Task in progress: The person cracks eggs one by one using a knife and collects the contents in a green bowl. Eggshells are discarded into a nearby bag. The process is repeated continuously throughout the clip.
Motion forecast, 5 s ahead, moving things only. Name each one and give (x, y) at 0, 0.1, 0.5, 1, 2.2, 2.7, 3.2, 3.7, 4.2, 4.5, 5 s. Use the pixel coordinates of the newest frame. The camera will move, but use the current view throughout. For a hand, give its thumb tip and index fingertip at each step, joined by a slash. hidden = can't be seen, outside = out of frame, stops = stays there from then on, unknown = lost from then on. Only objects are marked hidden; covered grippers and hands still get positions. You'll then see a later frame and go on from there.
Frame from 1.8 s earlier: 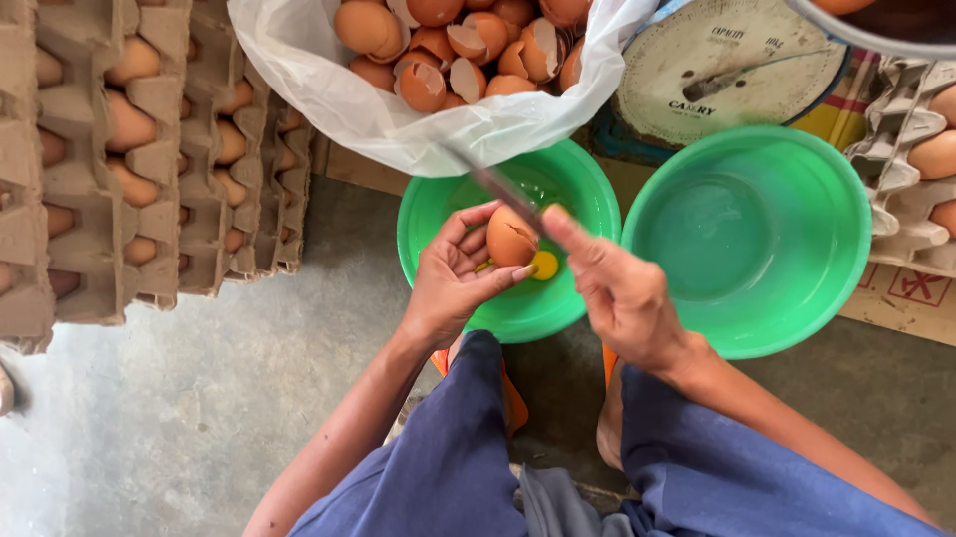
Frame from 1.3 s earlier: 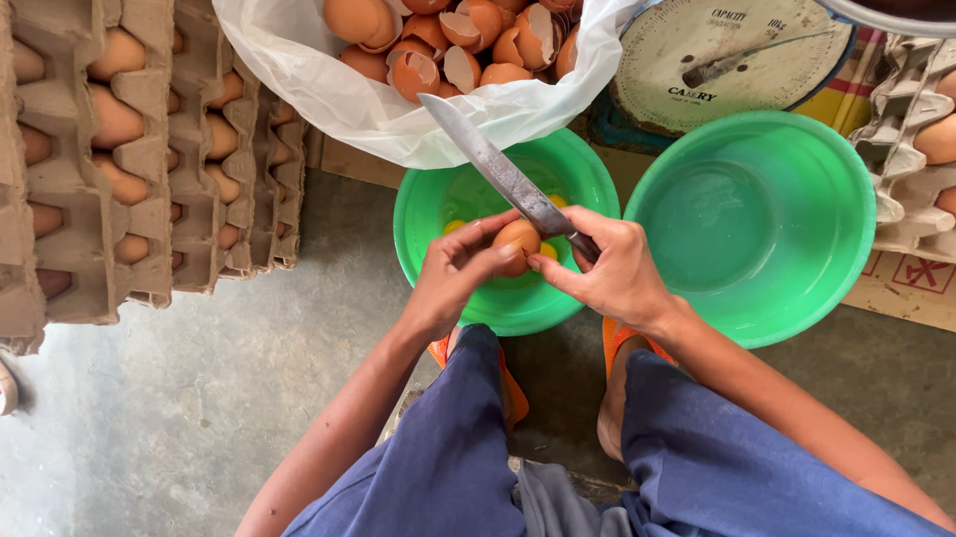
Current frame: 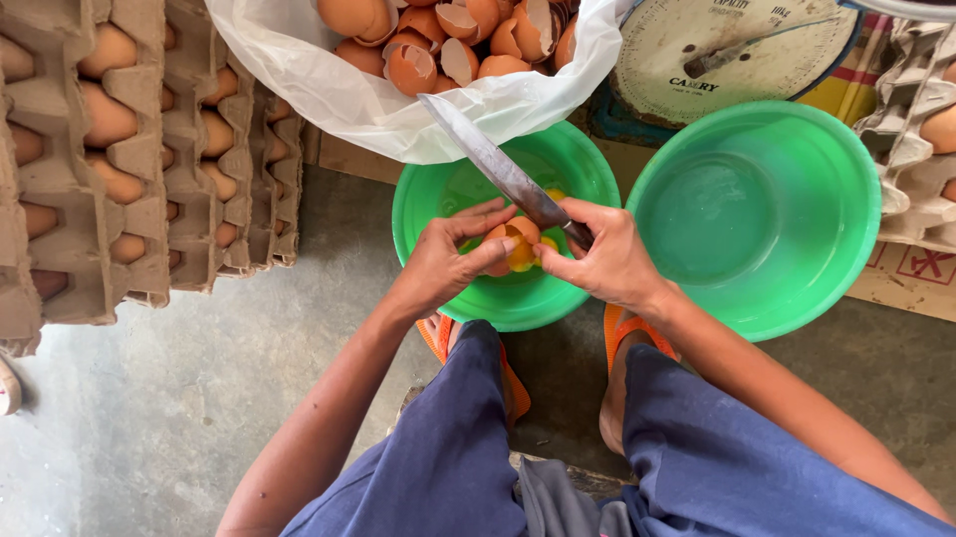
kitchen knife: (508, 176) (509, 173) (516, 178) (557, 147) (559, 166) (503, 174) (521, 166) (519, 166) (535, 159) (537, 162) (560, 170)
brown egg: (512, 243) (511, 243) (522, 233) (488, 235) hidden hidden hidden hidden hidden hidden hidden
brown egg: hidden hidden hidden hidden hidden (477, 221) (505, 218) (515, 230) (521, 226) (516, 224) (492, 174)
left hand: (511, 245)/(516, 210) (512, 247)/(517, 209) (500, 278)/(525, 220) (480, 242)/(488, 187) outside (464, 226)/(466, 201) (492, 228)/(497, 196) (520, 239)/(515, 202) (521, 250)/(518, 196) (517, 258)/(521, 196) (500, 206)/(481, 144)
right hand: (542, 250)/(538, 224) (542, 251)/(539, 223) (551, 243)/(545, 206) (562, 229)/(558, 210) (572, 231)/(566, 216) (566, 242)/(555, 190) (557, 235)/(562, 168) (531, 251)/(546, 223) (549, 244)/(554, 208) (552, 236)/(558, 199) (560, 234)/(562, 208)

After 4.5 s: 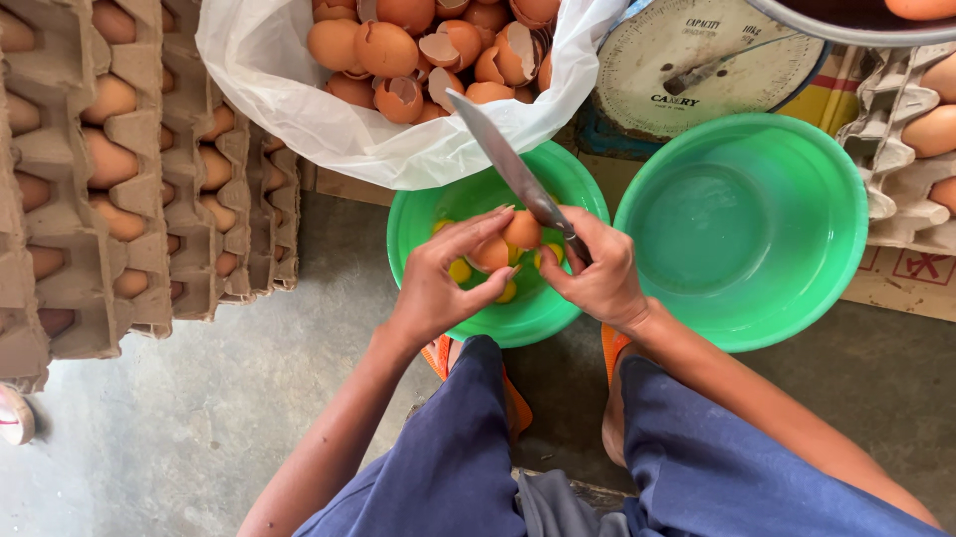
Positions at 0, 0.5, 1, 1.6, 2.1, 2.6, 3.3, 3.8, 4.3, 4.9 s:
kitchen knife: (523, 179) (545, 187) (550, 192) (540, 197) (521, 174) (522, 170) (527, 177) (529, 192) (518, 217) (491, 192)
brown egg: (505, 240) (474, 196) hidden hidden hidden hidden hidden hidden hidden hidden
brown egg: hidden hidden outside outside (487, 223) (510, 235) (521, 248) (517, 252) (523, 243) (526, 272)
left hand: (506, 273)/(507, 213) (484, 225)/(462, 168) outside (709, 14)/outside (497, 265)/(475, 192) (511, 278)/(502, 203) (526, 256)/(525, 221) (517, 286)/(530, 225) (509, 297)/(527, 239) (507, 257)/(523, 224)
right hand: (541, 250)/(545, 215) (547, 249)/(548, 223) (563, 244)/(563, 234) (569, 248)/(564, 232) (581, 255)/(580, 204) (553, 246)/(565, 188) (542, 264)/(559, 253) (555, 255)/(554, 226) (553, 252)/(550, 230) (534, 258)/(531, 228)

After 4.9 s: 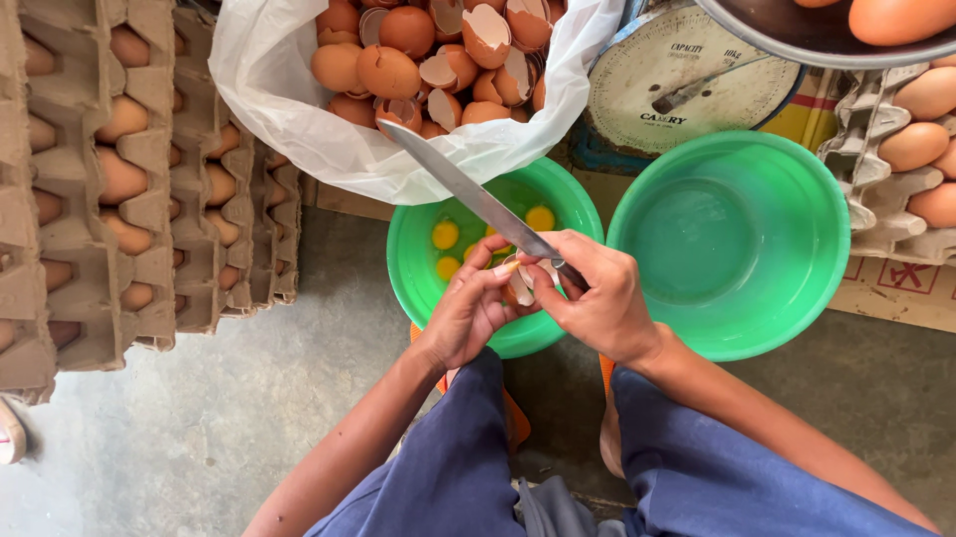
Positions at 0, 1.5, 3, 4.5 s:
kitchen knife: (485, 206) (586, 170) (523, 175) (520, 184)
right hand: (528, 270)/(525, 241) (568, 237)/(562, 195) (540, 262)/(552, 166) (538, 253)/(558, 174)

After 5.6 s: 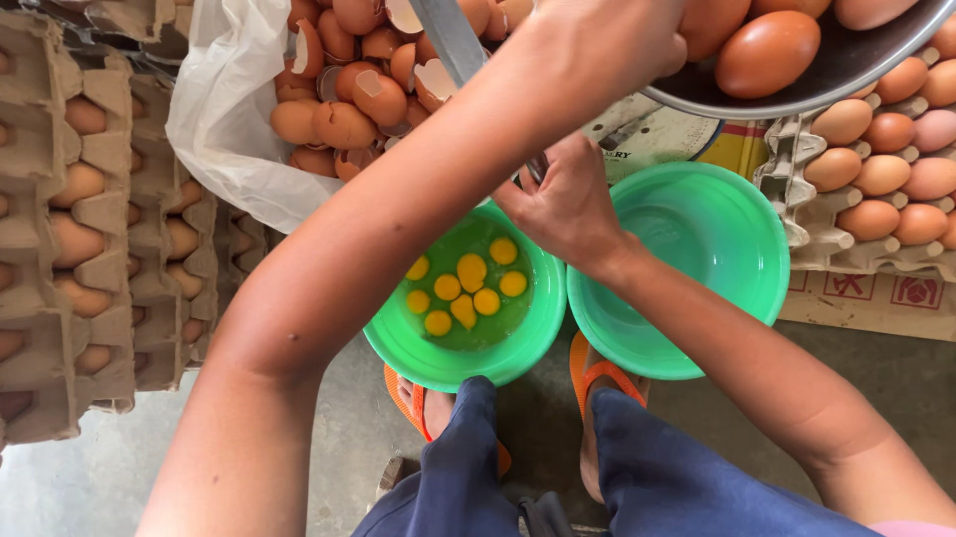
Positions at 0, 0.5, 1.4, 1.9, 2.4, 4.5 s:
kitchen knife: (475, 72) (488, 174) (475, 226) (472, 240) (466, 244) (528, 241)
brown egg: hidden (423, 244) (479, 287) (485, 297) (484, 299) hidden
left hand: (675, 31)/(661, 16) (439, 280)/(421, 199) (475, 297)/(482, 258) (489, 306)/(487, 264) (497, 312)/(492, 267) unknown
right hand: (483, 167)/(509, 170) (537, 255)/(531, 193) (497, 313)/(501, 267) (501, 319)/(506, 284) (501, 323)/(504, 284) (531, 301)/(547, 265)

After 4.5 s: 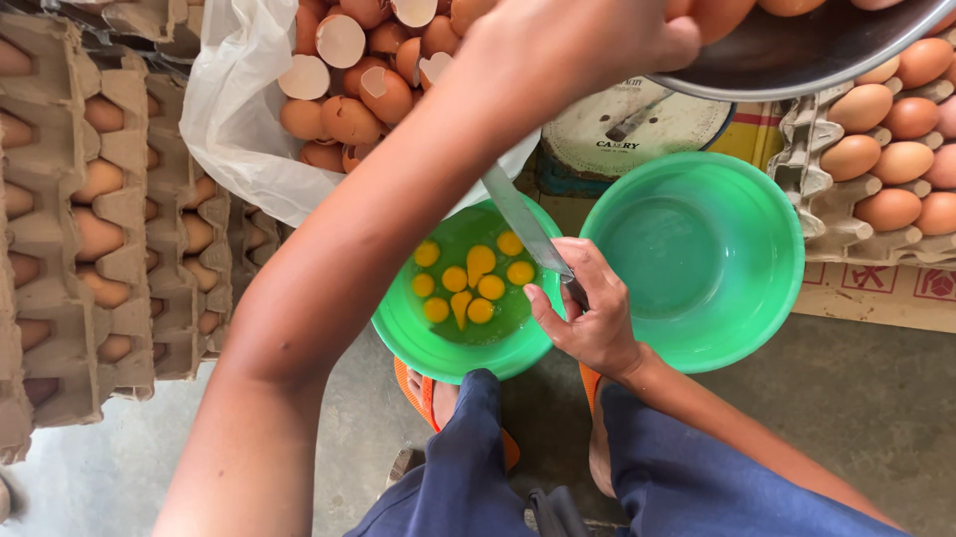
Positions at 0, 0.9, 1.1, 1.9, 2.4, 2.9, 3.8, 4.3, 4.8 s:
kitchen knife: (527, 228) (467, 217) (491, 192) (482, 214) (470, 241) (527, 200) (546, 233) (503, 237) (466, 239)
brown egg: hidden (469, 245) (474, 251) (488, 276) (482, 284) hidden hidden hidden hidden
brown egg: (720, 15) (720, 15) (720, 15) (720, 15) (720, 15) (720, 15) (562, 120) (461, 259) (474, 260)
right hand: (530, 288)/(546, 251) (534, 282)/(521, 228) (521, 272)/(530, 204) (512, 291)/(517, 254) (512, 287)/(506, 250) (536, 271)/(547, 231) (560, 272)/(559, 236) (543, 299)/(529, 262) (533, 294)/(511, 247)

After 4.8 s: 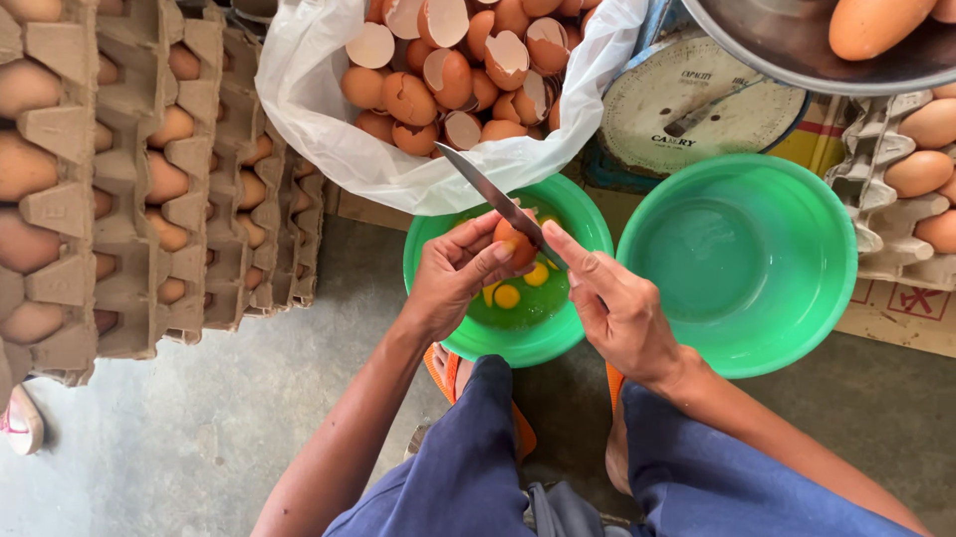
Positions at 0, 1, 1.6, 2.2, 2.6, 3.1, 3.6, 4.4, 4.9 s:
kitchen knife: (515, 216) (528, 194) (529, 202) (536, 203) (532, 214) (624, 177) (638, 183) (536, 197) (533, 194)
brown egg: (515, 242) (526, 261) (524, 263) (530, 263) (513, 251) hidden hidden hidden hidden
pale brown egg: hidden hidden hidden hidden hidden hidden hidden (517, 224) (528, 255)
left hand: (504, 247)/(514, 210) (535, 274)/(541, 231) (530, 277)/(537, 234) (517, 301)/(544, 231) (521, 271)/(519, 214) unknown
right hand: (576, 277)/(560, 227) (546, 280)/(556, 246) (544, 284)/(552, 247) (563, 272)/(558, 239) (555, 276)/(559, 240) (601, 260)/(620, 222) (617, 262)/(628, 229) (587, 256)/(576, 199) (548, 275)/(557, 239)

